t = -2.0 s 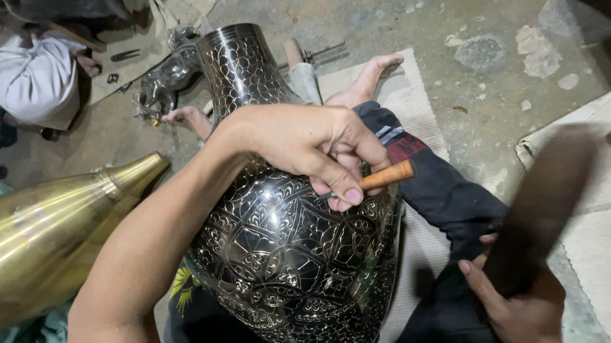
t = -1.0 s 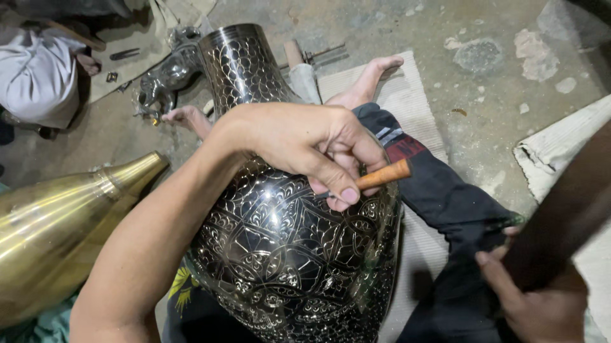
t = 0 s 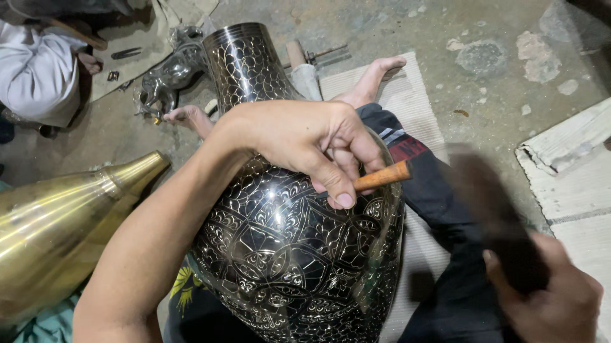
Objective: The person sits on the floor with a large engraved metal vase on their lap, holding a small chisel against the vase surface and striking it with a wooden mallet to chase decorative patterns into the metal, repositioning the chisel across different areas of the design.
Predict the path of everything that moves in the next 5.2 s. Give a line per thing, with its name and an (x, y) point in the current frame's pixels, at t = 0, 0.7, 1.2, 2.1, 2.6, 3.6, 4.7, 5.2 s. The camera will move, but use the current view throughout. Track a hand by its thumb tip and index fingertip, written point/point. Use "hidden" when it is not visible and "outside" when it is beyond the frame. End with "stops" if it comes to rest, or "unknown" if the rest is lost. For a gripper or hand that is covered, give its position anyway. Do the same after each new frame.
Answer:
small chisel with orange handle: (372, 178) (392, 199) (393, 200) (388, 201) (388, 200) (393, 195) (393, 215) (394, 217)
flat dark wooden mallet: (496, 225) (449, 246) (537, 244) (525, 266) (481, 255) (462, 246) (429, 275) (463, 271)
left hand: (348, 210)/(364, 198) (373, 224)/(415, 205) (373, 222)/(418, 203) (370, 223)/(405, 213) (370, 222)/(405, 214) (375, 214)/(411, 201) (376, 236)/(395, 230) (378, 238)/(386, 234)
right hand: (490, 261)/(518, 239) (437, 281)/(459, 261) (467, 278)/(484, 277) (470, 286)/(488, 280) (473, 294)/(500, 266) (454, 291)/(473, 262) (425, 307)/(441, 280) (445, 313)/(464, 291)

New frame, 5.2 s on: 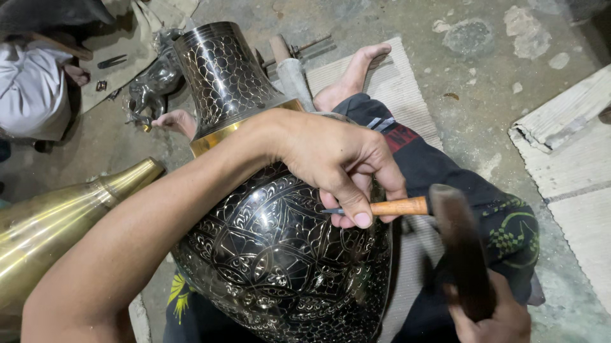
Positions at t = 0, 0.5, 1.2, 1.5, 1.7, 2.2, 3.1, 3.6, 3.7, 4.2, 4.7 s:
small chisel with orange handle: (383, 208) (382, 210) (381, 211) (380, 212) (381, 212) (382, 211) (379, 229) (255, 90) (202, 151) (142, 218) (166, 193)
flat dark wooden mallet: (464, 255) (468, 267) (460, 274) (533, 271) (489, 278) (531, 268) (464, 282) (437, 241) (422, 241) (403, 302) (403, 302)
left hand: (368, 230)/(377, 225) (366, 233)/(385, 232) (364, 231)/(389, 232) (358, 228)/(387, 228) (363, 233)/(393, 234) (364, 227)/(392, 227) (355, 245)/(373, 248) (273, 120)/(247, 129) (216, 170)/(211, 164) (154, 217)/(146, 206) (173, 194)/(171, 183)
right hand: (448, 298)/(466, 275) (449, 306)/(463, 292) (443, 309)/(464, 282) (443, 304)/(467, 283) (442, 304)/(466, 280) (446, 301)/(470, 273) (437, 296)/(452, 289) (422, 286)/(449, 257) (421, 287)/(444, 257) (427, 206)/(428, 190) (419, 147)/(380, 163)

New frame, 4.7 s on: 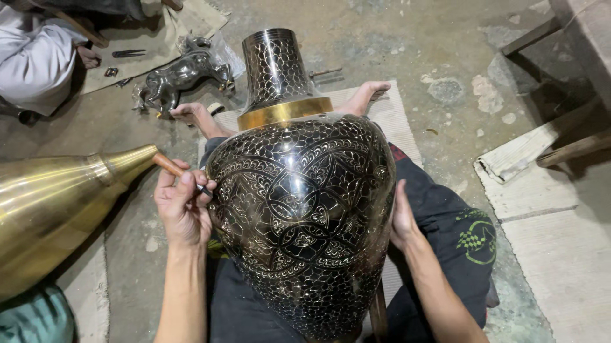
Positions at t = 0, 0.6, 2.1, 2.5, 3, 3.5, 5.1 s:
small chisel with orange handle: (179, 171) (190, 160) (218, 207) (297, 145) (312, 150) (298, 159) (305, 159)
flat dark wooden mallet: (378, 311) (378, 311) (404, 290) (518, 212) (429, 190) (447, 123) (446, 111)
left hand: (186, 173)/(184, 164) (188, 141)/(194, 138) (234, 214)/(226, 197) (313, 162)/(311, 138) (314, 171)/(323, 124) (301, 182)/(312, 143) (304, 183)/(315, 147)
right hand: (405, 167)/(367, 180) (412, 203)/(380, 201) (386, 271)/(379, 239) (461, 262)/(469, 241) (473, 234)/(468, 193) (477, 187)/(457, 162) (473, 175)/(470, 145)

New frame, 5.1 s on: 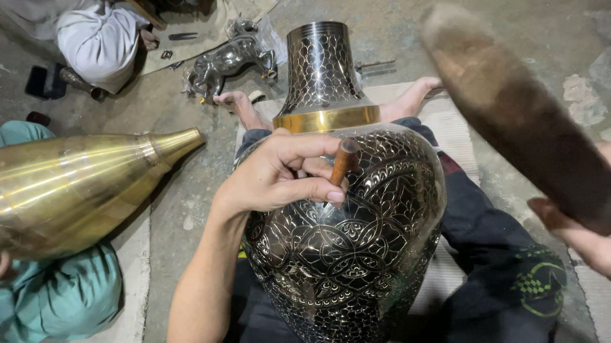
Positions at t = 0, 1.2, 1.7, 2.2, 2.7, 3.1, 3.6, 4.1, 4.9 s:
small chisel with orange handle: (340, 170) (347, 165) (357, 160) (328, 145) (350, 136) (357, 137) (360, 127) (365, 126) (373, 118)
flat dark wooden mallet: (523, 122) (609, 184) outside (502, 168) outside (555, 64) (556, 136) outside (588, 47)
left hand: (336, 196)/(353, 156) (342, 188)/(363, 145) (347, 185)/(370, 136) (341, 166)/(340, 125) (358, 164)/(366, 124) (369, 166)/(374, 125) (374, 155)/(369, 101) (378, 154)/(380, 104) (385, 147)/(378, 98)
right hand: (547, 203)/(550, 165) (556, 201)/(555, 180) (572, 200)/(567, 179) (582, 207)/(564, 169) outside outside outside outside outside

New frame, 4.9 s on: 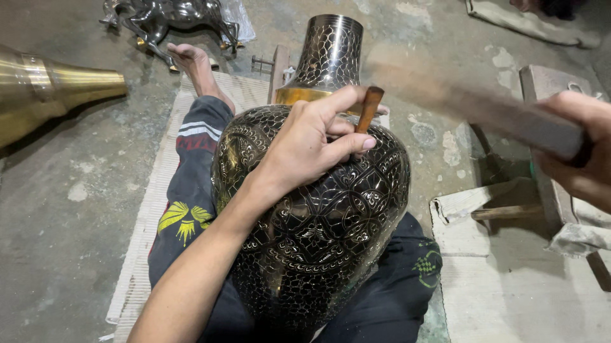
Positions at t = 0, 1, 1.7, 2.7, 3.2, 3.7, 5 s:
small chisel with orange handle: (367, 115) (377, 116) (354, 110) (356, 111) (356, 112) (356, 109) (342, 118)
flat dark wooden mallet: (482, 110) (516, 115) (509, 97) (518, 73) (488, 92) (535, 84) (470, 106)
left hand: (371, 141)/(374, 100) (379, 140)/(382, 94) (364, 132)/(363, 105) (366, 133)/(363, 99) (366, 130)/(364, 103) (363, 130)/(367, 101) (351, 142)/(358, 100)
right hand: (528, 160)/(523, 121) (556, 154)/(556, 126) (555, 149)/(537, 121) (538, 136)/(537, 100) (559, 119)/(556, 80) (559, 121)/(557, 86) (548, 145)/(533, 102)

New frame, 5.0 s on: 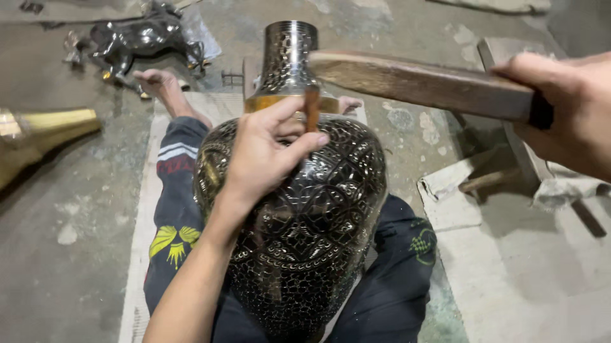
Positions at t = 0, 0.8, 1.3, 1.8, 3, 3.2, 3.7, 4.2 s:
small chisel with orange handle: (312, 116) (299, 137) (317, 140) (312, 155) (315, 151) (317, 150) stops
flat dark wooden mallet: (432, 86) (394, 233) (390, 194) (402, 141) (414, 121) (406, 110) (415, 120) (411, 121)
left hand: (325, 138)/(324, 97) (311, 153)/(305, 133) (328, 155)/(320, 118) (324, 167)/(311, 144) (327, 164)/(314, 134) (328, 162)/(318, 134) (329, 160)/(321, 132) (330, 162)/(322, 131)
right hand: (508, 111)/(486, 73) (373, 257)/(379, 236) (418, 232)/(413, 188) (445, 153)/(433, 109) (450, 155)/(436, 110) (450, 156)/(438, 114) (455, 159)/(435, 112) (453, 154)/(436, 108)

